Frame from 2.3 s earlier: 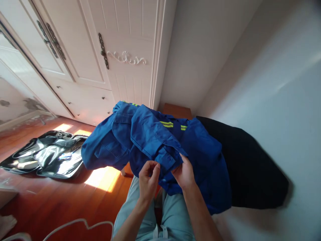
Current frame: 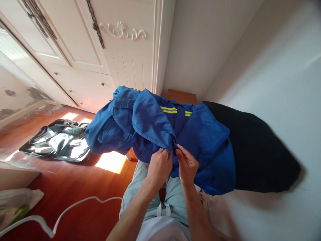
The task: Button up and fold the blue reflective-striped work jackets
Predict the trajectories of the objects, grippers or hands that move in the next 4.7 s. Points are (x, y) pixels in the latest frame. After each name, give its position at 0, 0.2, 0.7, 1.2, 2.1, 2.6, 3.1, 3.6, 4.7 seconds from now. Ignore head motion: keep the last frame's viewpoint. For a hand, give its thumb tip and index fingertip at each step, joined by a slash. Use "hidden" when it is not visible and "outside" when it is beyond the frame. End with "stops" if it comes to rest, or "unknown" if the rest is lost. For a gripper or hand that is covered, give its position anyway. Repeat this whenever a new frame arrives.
blue work jacket with reflective stripes: (181, 139) (181, 139) (181, 138) (186, 137) (183, 146) (183, 141) (182, 143) (179, 143) (175, 134)
left hand: (173, 152)/(174, 159) (173, 154)/(174, 159) (167, 151)/(169, 158) (177, 143)/(177, 144) (154, 123)/(158, 109) (144, 106)/(146, 99) (142, 107)/(146, 105) (148, 103)/(144, 108) (147, 104)/(142, 114)
right hand: (177, 151)/(176, 145) (177, 153)/(175, 146) (172, 151)/(167, 144) (194, 129)/(176, 129) (211, 154)/(211, 148) (210, 170)/(210, 165) (190, 179)/(190, 175) (196, 133)/(190, 133) (163, 100)/(157, 93)

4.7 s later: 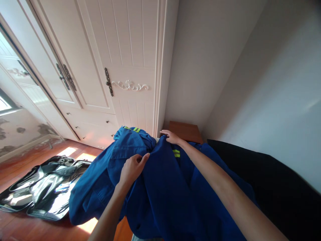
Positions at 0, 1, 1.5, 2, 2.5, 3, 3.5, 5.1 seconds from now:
blue work jacket with reflective stripes: (183, 191) (189, 197) (188, 193) (188, 194) (192, 198) (190, 195) (192, 203) (189, 207)
left hand: (148, 154)/(143, 164) (206, 163)/(203, 152) (205, 146)/(200, 147) (203, 136)/(200, 140) (203, 139)/(201, 138) (181, 164)/(180, 155) (160, 240)/(157, 231) unknown
right hand: (166, 140)/(160, 133) (204, 150)/(206, 143) (220, 161)/(222, 156) (234, 168)/(233, 175) (240, 168)/(234, 165) (203, 157)/(203, 153) outside/(181, 218) outside

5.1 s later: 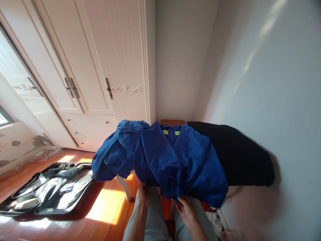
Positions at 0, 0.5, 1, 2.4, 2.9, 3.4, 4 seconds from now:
blue work jacket with reflective stripes: (176, 161) (175, 162) (175, 163) (177, 167) (175, 167) (174, 157) (170, 144)
right hand: (178, 195)/(180, 195) (182, 200)/(182, 199) (181, 198)/(178, 195) (181, 218)/(184, 228) (188, 208)/(176, 194) (195, 169)/(178, 164) (193, 138)/(189, 140)

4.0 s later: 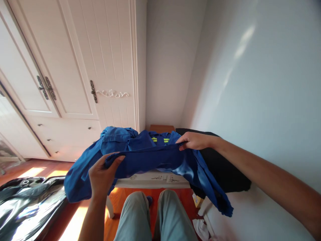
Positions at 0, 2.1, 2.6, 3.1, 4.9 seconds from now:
blue work jacket with reflective stripes: (158, 157) (157, 147) (159, 144) (162, 146) (168, 161)
left hand: (123, 156)/(118, 153) (145, 133)/(142, 133) (145, 133)/(143, 132) (146, 130)/(143, 130) (135, 179)/(132, 178)
right hand: (180, 151)/(177, 153) (165, 131)/(167, 128) (180, 142)/(177, 135) unknown

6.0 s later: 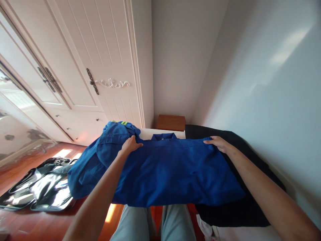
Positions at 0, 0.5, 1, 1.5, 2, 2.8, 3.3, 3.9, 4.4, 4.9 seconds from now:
blue work jacket with reflective stripes: (173, 171) (172, 163) (170, 159) (168, 160) (169, 164) (168, 156) (169, 159) (169, 159) (168, 160) (179, 164)
left hand: (141, 144)/(136, 139) (138, 132)/(136, 133) (138, 128)/(134, 126) (162, 137)/(163, 131) (163, 139)/(161, 134) (172, 159)/(171, 148) (154, 160)/(153, 153) (123, 183)/(125, 185) (119, 182)/(121, 181) (149, 178)/(154, 169)
right hand: (202, 142)/(205, 141) (206, 131)/(207, 129) (200, 130)/(202, 128) (178, 134)/(177, 128) (171, 140)/(173, 134) (176, 166)/(175, 152) (215, 181)/(216, 166) (173, 174)/(174, 161) (171, 166)/(173, 158) (137, 148)/(148, 136)

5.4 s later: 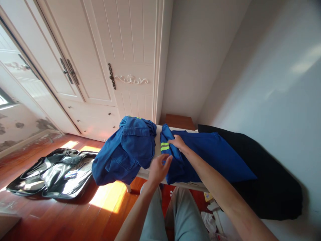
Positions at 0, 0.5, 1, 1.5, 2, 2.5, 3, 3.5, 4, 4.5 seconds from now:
blue work jacket with reflective stripes: (201, 155) (200, 156) (192, 157) (188, 158) (186, 158) (186, 158) (185, 159) (186, 160) (186, 156) (186, 156)
left hand: (171, 156)/(172, 156) (163, 142)/(159, 135) (155, 131)/(153, 129) (178, 147)/(175, 137) unknown
right hand: (168, 141)/(169, 140) (170, 141)/(171, 141) (180, 143)/(179, 145) (174, 140)/(175, 134) (175, 141)/(179, 135) (175, 142)/(178, 136) (176, 142)/(179, 135) (182, 143)/(187, 136) (181, 145)/(187, 137) (181, 165)/(184, 153)

